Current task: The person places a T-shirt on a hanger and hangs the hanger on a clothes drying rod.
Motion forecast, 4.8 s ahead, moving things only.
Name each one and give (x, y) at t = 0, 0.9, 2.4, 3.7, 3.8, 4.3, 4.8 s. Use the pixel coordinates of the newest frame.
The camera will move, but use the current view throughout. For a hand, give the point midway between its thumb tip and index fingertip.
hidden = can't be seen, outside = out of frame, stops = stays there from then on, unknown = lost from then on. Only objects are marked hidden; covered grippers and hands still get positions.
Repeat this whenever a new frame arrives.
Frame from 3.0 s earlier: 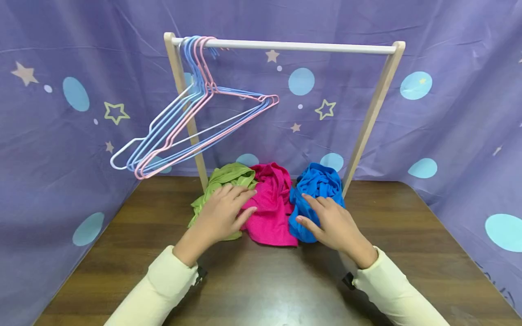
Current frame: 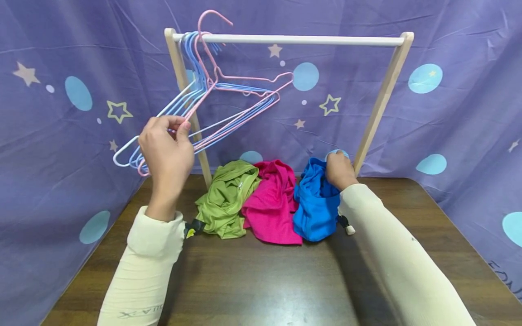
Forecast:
pink wire hanger: (218, 82) (255, 112) (277, 140) (274, 136) (273, 136) (274, 135) (277, 129)
blue T-shirt: (316, 202) (319, 198) (317, 198) (317, 196) (318, 196) (315, 195) (312, 190)
left hand: (181, 122) (211, 151) (236, 170) (233, 169) (232, 168) (232, 167) (236, 166)
right hand: (325, 164) (319, 153) (320, 141) (306, 144) (307, 144) (298, 142) (286, 133)

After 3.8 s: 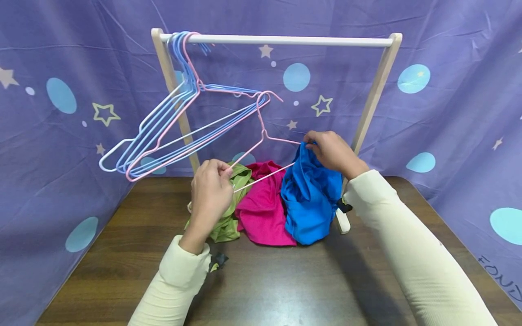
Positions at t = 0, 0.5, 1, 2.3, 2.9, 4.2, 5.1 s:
pink wire hanger: (265, 137) (266, 136) (269, 130) (267, 131) (275, 135) (284, 127) (305, 125)
blue T-shirt: (311, 197) (308, 196) (305, 191) (303, 192) (300, 191) (306, 188) (300, 191)
left hand: (224, 171) (224, 169) (228, 168) (226, 167) (232, 169) (295, 208) (268, 212)
right hand: (299, 145) (291, 143) (278, 134) (296, 134) (282, 135) (290, 129) (308, 131)

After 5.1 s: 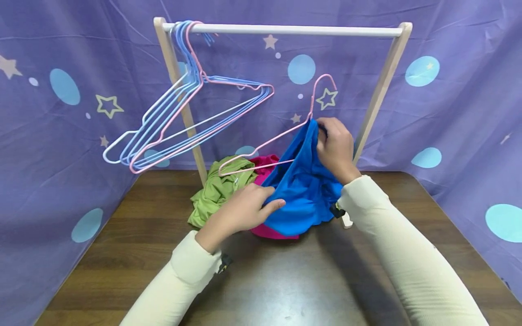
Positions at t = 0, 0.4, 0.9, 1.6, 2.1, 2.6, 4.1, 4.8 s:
pink wire hanger: (310, 119) (319, 116) (318, 117) (319, 114) (319, 112) (318, 114) (310, 136) (298, 141)
blue T-shirt: (304, 186) (300, 181) (289, 181) (279, 184) (282, 183) (278, 183) (281, 187) (277, 189)
left hand: (271, 206) (251, 188) (229, 170) (231, 153) (220, 143) (217, 150) (242, 156) (244, 156)
right hand: (313, 125) (320, 124) (320, 125) (318, 123) (318, 122) (318, 124) (311, 140) (298, 146)

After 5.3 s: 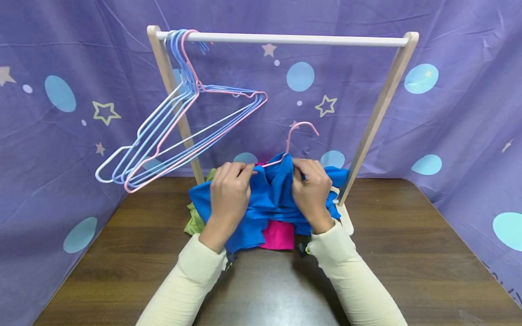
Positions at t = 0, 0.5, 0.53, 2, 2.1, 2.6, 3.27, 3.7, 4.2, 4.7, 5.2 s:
pink wire hanger: (285, 157) (311, 145) (312, 144) (319, 142) (316, 142) (303, 146) (284, 152) (270, 144) (268, 144) (263, 138) (258, 135)
blue T-shirt: (269, 199) (268, 189) (268, 188) (265, 190) (266, 191) (269, 194) (268, 195) (267, 193) (266, 192) (273, 190) (275, 190)
left hand: (246, 166) (213, 150) (212, 150) (217, 157) (218, 158) (228, 161) (233, 163) (224, 160) (222, 162) (219, 158) (214, 158)
right hand: (288, 161) (308, 155) (309, 155) (317, 153) (314, 153) (302, 157) (289, 158) (296, 158) (281, 167) (312, 148) (330, 149)

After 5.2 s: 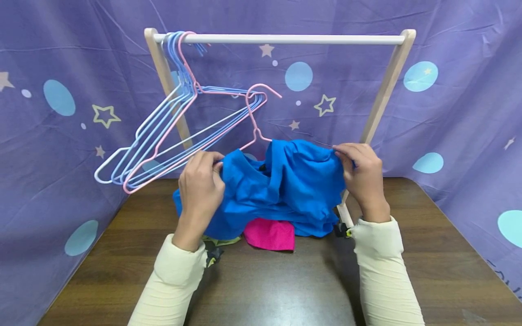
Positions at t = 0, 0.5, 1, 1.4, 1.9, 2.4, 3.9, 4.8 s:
pink wire hanger: (257, 135) (248, 129) (265, 139) (270, 143) (266, 141) (275, 147) (314, 140) (310, 141)
blue T-shirt: (274, 190) (274, 191) (272, 198) (270, 201) (271, 199) (270, 202) (269, 197) (275, 199)
left hand: (213, 159) (209, 157) (221, 161) (225, 163) unknown
right hand: (330, 148) (355, 144) (337, 143) (306, 157) (316, 158) (298, 157) (319, 150) (317, 149)

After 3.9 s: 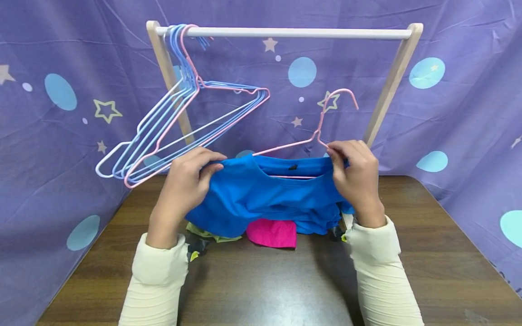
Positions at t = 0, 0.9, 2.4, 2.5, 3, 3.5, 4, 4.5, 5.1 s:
pink wire hanger: (317, 137) (313, 138) (293, 147) (292, 148) (288, 149) (283, 147) (285, 149) (282, 148) (283, 158)
blue T-shirt: (272, 194) (277, 196) (277, 201) (277, 202) (277, 203) (275, 203) stops
left hand: (218, 162) (229, 161) (242, 163) (242, 164) (236, 167) (233, 165) (235, 167) (234, 169) (239, 179)
right hand: (323, 147) (321, 146) (302, 153) (301, 154) (298, 154) (275, 166) (270, 159) (279, 152) (280, 158)

